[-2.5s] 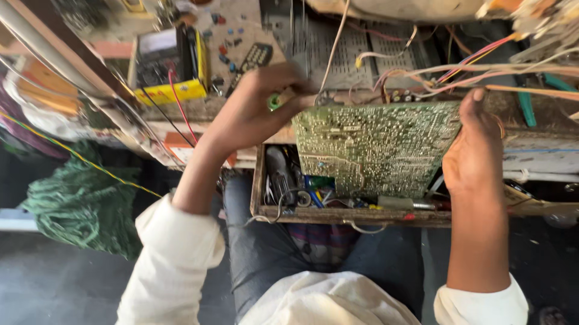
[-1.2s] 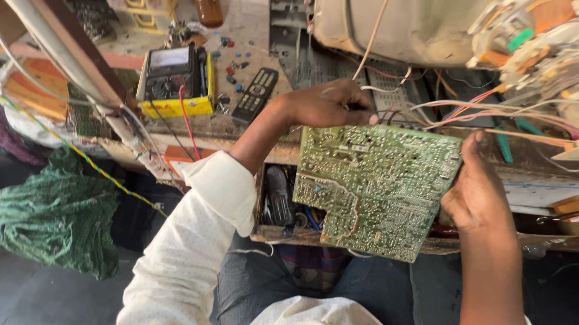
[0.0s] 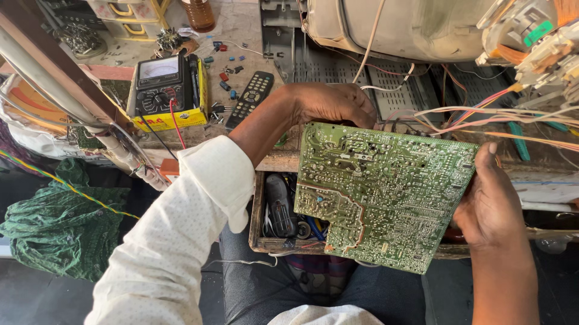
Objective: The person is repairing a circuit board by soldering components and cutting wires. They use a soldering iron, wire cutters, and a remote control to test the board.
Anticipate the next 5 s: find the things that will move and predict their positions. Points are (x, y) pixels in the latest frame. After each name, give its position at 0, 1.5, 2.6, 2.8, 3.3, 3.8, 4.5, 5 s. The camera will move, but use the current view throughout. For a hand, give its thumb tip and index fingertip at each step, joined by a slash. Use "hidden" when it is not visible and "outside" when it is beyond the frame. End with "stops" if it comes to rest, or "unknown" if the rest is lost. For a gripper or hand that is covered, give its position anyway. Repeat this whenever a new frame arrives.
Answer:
green circuit board: (380, 194) (360, 197) (378, 200) (379, 200) (380, 209) (375, 209) stops
black-handled soldering iron: hidden outside (543, 240) (503, 250) (477, 203) (466, 191) (464, 201) (470, 200)
left hand: (375, 130)/(365, 136) (354, 148)/(342, 154) (370, 150)/(363, 158) (372, 150)/(361, 156) (378, 154)/(368, 147) (375, 157)/(351, 158) (383, 157)/(367, 156) (379, 156)/(372, 159)
right hand: (495, 144)/(455, 133) outside unknown

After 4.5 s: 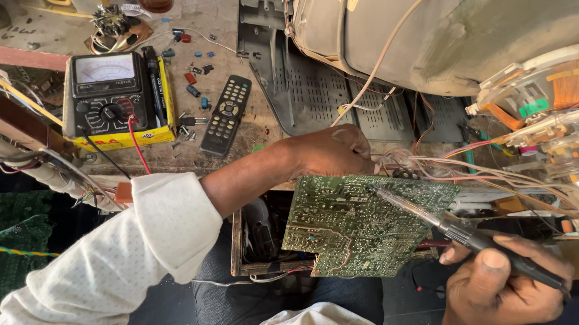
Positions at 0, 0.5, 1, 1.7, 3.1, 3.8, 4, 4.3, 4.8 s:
green circuit board: (364, 224) (368, 226) (367, 226) (365, 212) (366, 190) (378, 194) (383, 192) (385, 194) (385, 199)
black-handled soldering iron: (469, 237) (475, 237) (454, 239) (453, 251) (450, 267) (428, 273) (419, 278) (414, 277) (439, 222)
left hand: (378, 171)/(356, 163) (377, 172)/(364, 169) (375, 173)/(363, 167) (376, 171)/(353, 180) (375, 150)/(364, 161) (379, 144)/(365, 160) stops
right hand: (493, 252)/(505, 244) (505, 248)/(509, 241) (486, 252)/(484, 243) (484, 253)/(495, 246) (482, 248)/(460, 245) (456, 275)/(438, 273) (453, 287)/(434, 281) (454, 282)/(434, 271) (460, 219)/(470, 218)

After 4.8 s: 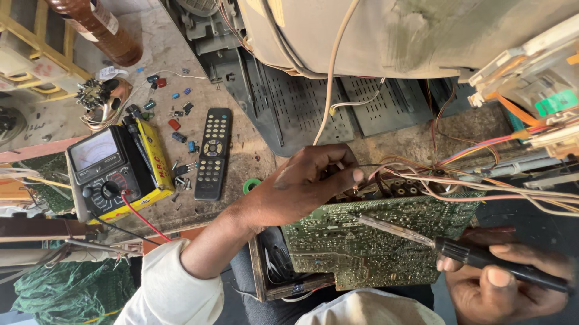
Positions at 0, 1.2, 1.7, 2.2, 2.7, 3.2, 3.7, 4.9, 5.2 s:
green circuit board: (375, 244) (397, 215) (399, 223) (392, 250) (392, 248) (390, 241) stops
black-handled soldering iron: (461, 251) (473, 212) (480, 224) (488, 246) (494, 250) (504, 250) (498, 250) (505, 248) (497, 253)
left hand: (362, 175)/(352, 187) (237, 151)/(235, 150) (259, 139)/(253, 138) (387, 189)/(377, 184) (388, 187)/(378, 191) (394, 187)/(383, 190) (389, 188)/(386, 176) (392, 187)/(384, 178) (392, 189)/(387, 184)
right hand: (487, 252)/(507, 241) (491, 222)/(471, 227) (502, 228)/(484, 224) (516, 261)/(539, 253) (523, 271)/(538, 266) (542, 270)/(548, 257) (523, 273)/(522, 255) (543, 268)/(540, 256) (534, 273)/(534, 264)

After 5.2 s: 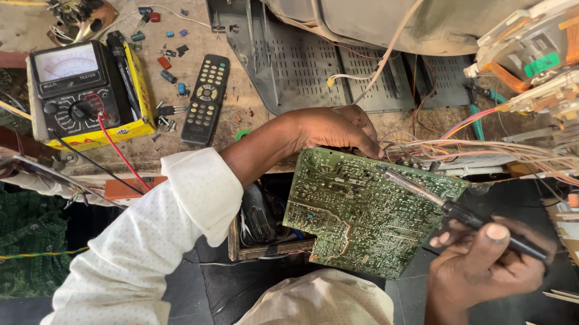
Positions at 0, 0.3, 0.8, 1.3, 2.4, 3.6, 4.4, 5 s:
green circuit board: (368, 211) (368, 210) (368, 209) (366, 210) (372, 215) (375, 214) (377, 196) (377, 196)
black-handled soldering iron: (467, 215) (452, 220) (453, 220) (450, 224) (456, 228) (452, 225) (546, 187) outside
left hand: (380, 161)/(372, 160) (381, 159)/(372, 160) (379, 160)/(372, 157) (384, 162)/(366, 160) (393, 152)/(371, 156) (395, 150)/(373, 156) (279, 92)/(285, 93) (185, 132)/(186, 134)
right hand: (499, 225)/(492, 226) (489, 236)/(472, 233) (488, 234)/(471, 236) (477, 242)/(477, 237) (475, 246)/(486, 241) (477, 239)/(480, 230) (519, 202)/(508, 195) outside

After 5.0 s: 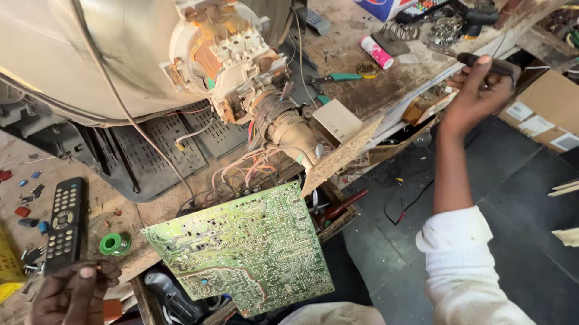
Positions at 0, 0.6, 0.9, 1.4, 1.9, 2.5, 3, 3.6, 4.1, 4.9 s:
orange-brown circuit board with components: hidden hidden hidden hidden hidden hidden (367, 144) (367, 144) (367, 144) (348, 143)
left hand: (86, 271)/(91, 270) (188, 209)/(186, 195) (171, 254)/(170, 239) (158, 315)/(158, 306) (127, 290)/(122, 287) (108, 204)/(103, 200) (92, 213)/(93, 205) (348, 287)/(346, 271) (340, 305)/(340, 287) (352, 320)/(354, 303)
right hand: (488, 59)/(483, 64) (299, 109)/(300, 111) (309, 136)/(309, 138) (356, 170)/(352, 172) (375, 208)/(373, 212) (349, 236)/(347, 226) (355, 235)/(350, 227) (354, 275)/(352, 264) (351, 213)/(347, 202) (366, 144)/(367, 144)

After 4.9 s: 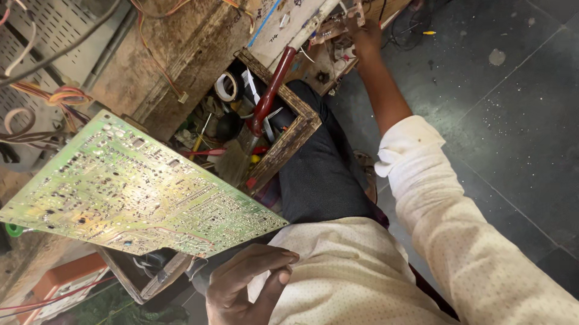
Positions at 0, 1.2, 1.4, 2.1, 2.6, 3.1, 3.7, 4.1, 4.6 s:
orange-brown circuit board with components: (337, 25) (346, 23) (359, 27) (367, 47) (400, 82) (466, 103) (467, 120) (477, 146) (435, 162)
left hand: (290, 272)/(289, 257) (303, 266)/(304, 253) (305, 268)/(306, 255) (315, 274)/(316, 258) (327, 275)/(330, 253) (369, 207)/(339, 149) (348, 217)/(344, 158) (316, 176)/(349, 158) (304, 176)/(347, 165)
right hand: (358, 19)/(362, 18) (370, 11)/(367, 1) (387, 23)/(377, 16) (417, 56)/(406, 44) (479, 79)/(459, 87) outside outside outside (539, 218)/(511, 173)

